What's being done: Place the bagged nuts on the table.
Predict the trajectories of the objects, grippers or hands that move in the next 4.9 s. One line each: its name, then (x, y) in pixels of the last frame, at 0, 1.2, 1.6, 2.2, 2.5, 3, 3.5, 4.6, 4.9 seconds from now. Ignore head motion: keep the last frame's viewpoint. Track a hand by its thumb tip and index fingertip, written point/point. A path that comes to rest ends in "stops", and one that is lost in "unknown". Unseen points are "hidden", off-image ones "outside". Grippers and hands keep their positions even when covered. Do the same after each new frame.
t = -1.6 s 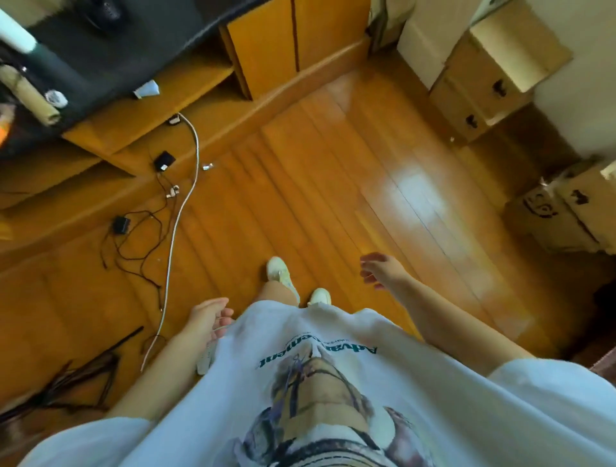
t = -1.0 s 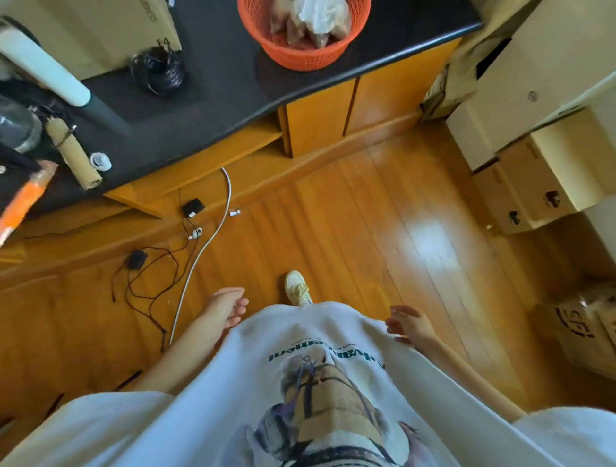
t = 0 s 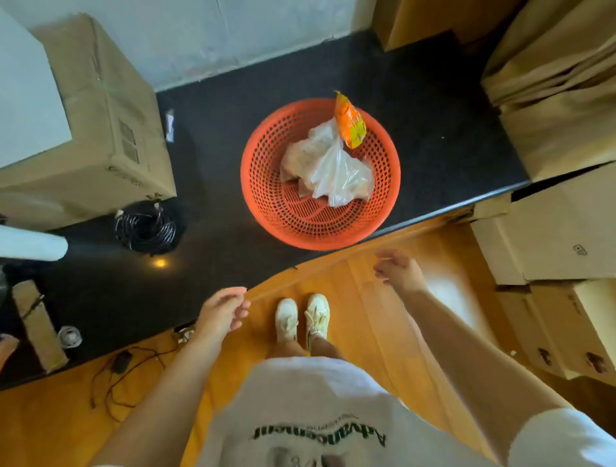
clear bag of nuts with crumpled top: (298, 162) (298, 174) (292, 170) (314, 225) (384, 298) outside outside hidden hidden
clear zip bag of nuts: (355, 181) (345, 193) (348, 186) (406, 274) (462, 418) outside outside hidden hidden
left hand: (239, 294)/(246, 290) (288, 188)/(293, 155) (300, 186)/(294, 162) (326, 248)/(327, 220) (393, 340)/(400, 296) outside outside unknown
right hand: (380, 267)/(374, 258) (351, 191)/(352, 169) (339, 196)/(353, 190) (411, 275)/(395, 261) (442, 421)/(459, 388) outside outside unknown

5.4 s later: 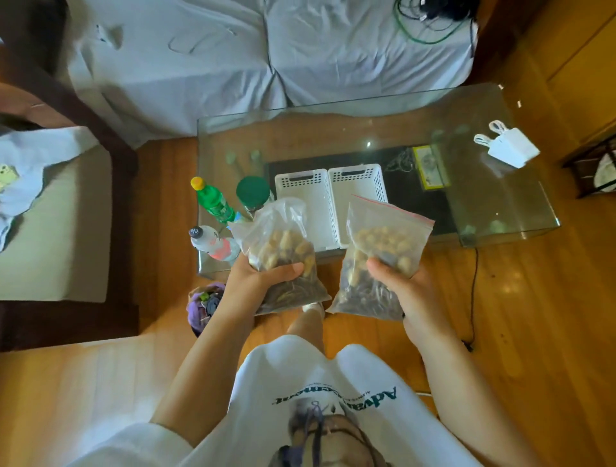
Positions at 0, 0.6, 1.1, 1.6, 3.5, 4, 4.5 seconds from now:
clear bag of nuts with crumpled top: (280, 255) (276, 73) (291, 113) (298, 143) (269, 159) hidden hidden
clear zip bag of nuts: (381, 258) (342, 80) (324, 113) (323, 135) (300, 154) hidden hidden
left hand: (303, 272)/(285, 242) (292, 126)/(277, 112) (302, 139)/(288, 134) (306, 166)/(294, 163) (249, 395)/(247, 389) outside outside
right hand: (369, 265)/(372, 249) (337, 114)/(345, 115) (320, 134)/(326, 133) (317, 155)/(323, 153) (281, 265)/(280, 267) (222, 383)/(233, 377) outside

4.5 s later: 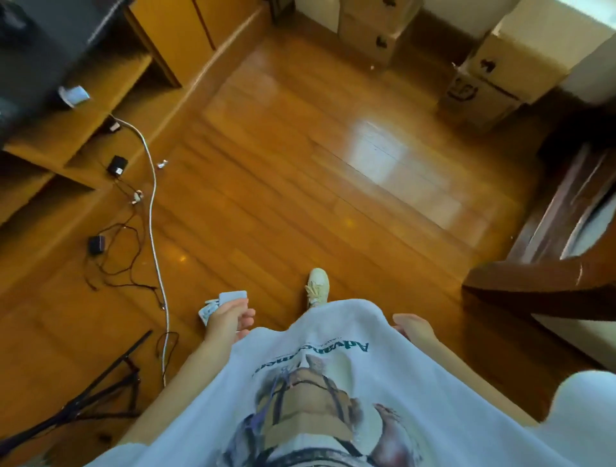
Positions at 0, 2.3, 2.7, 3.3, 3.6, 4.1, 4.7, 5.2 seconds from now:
left hand: (245, 303)/(249, 302) outside outside outside outside outside outside outside
right hand: (393, 321)/(389, 321) outside outside outside outside outside outside outside

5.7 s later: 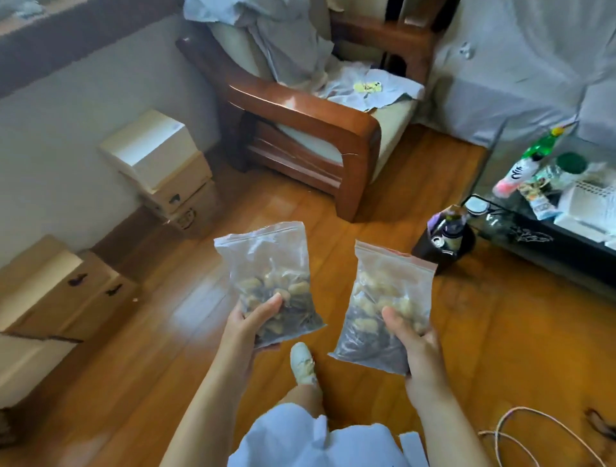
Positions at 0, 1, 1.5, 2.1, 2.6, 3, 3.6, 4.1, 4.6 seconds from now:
clear zip bag of nuts: (272, 285) (594, 173) outside outside outside outside outside outside outside
clear zip bag of nuts: (385, 308) outside outside outside outside outside outside stops
left hand: (280, 305)/(281, 291) (603, 180)/(593, 182) outside outside outside outside outside outside outside
right hand: (383, 317)/(385, 294) outside outside outside outside outside outside outside outside

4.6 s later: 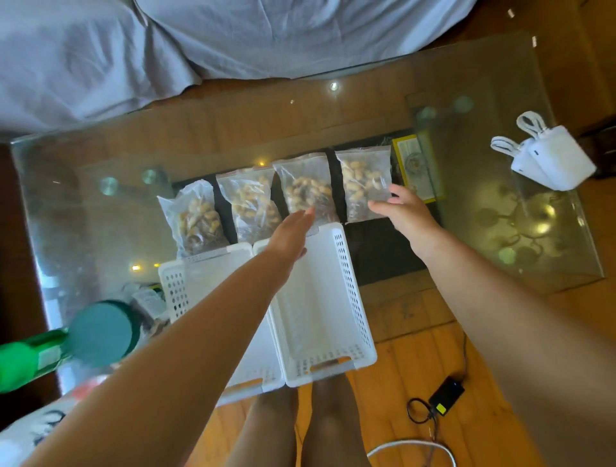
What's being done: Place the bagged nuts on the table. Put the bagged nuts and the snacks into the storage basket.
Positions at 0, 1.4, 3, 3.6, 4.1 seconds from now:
left hand: (313, 209)/(311, 212) outside outside outside outside
right hand: (365, 200)/(384, 183) outside outside outside outside

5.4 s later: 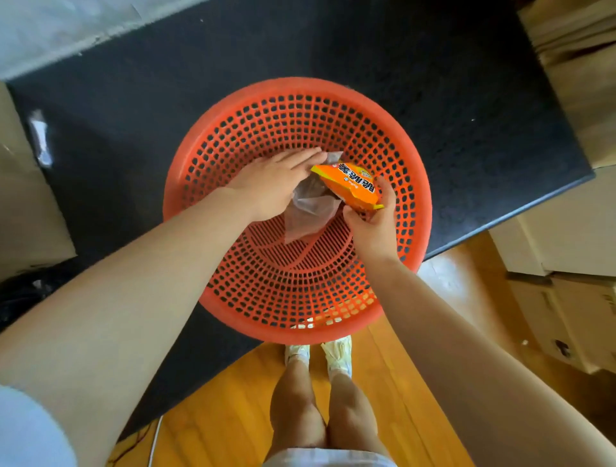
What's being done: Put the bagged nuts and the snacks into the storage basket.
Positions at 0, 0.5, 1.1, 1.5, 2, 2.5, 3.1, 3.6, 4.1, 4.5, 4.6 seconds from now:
clear bag of dark seeds and nuts: (312, 203) (282, 217) (284, 233) (287, 233) (468, 417) outside outside outside hidden hidden hidden
orange snack packet: (350, 186) (321, 190) (328, 215) (342, 213) outside hidden hidden hidden hidden hidden hidden
left hand: (287, 188)/(321, 148) (268, 227)/(269, 169) (276, 235)/(273, 189) (285, 245)/(265, 224) (506, 466)/(486, 383) outside unknown
right hand: (346, 210)/(378, 177) (354, 207)/(351, 202) (347, 204)/(319, 178) (361, 221)/(350, 184) outside unknown

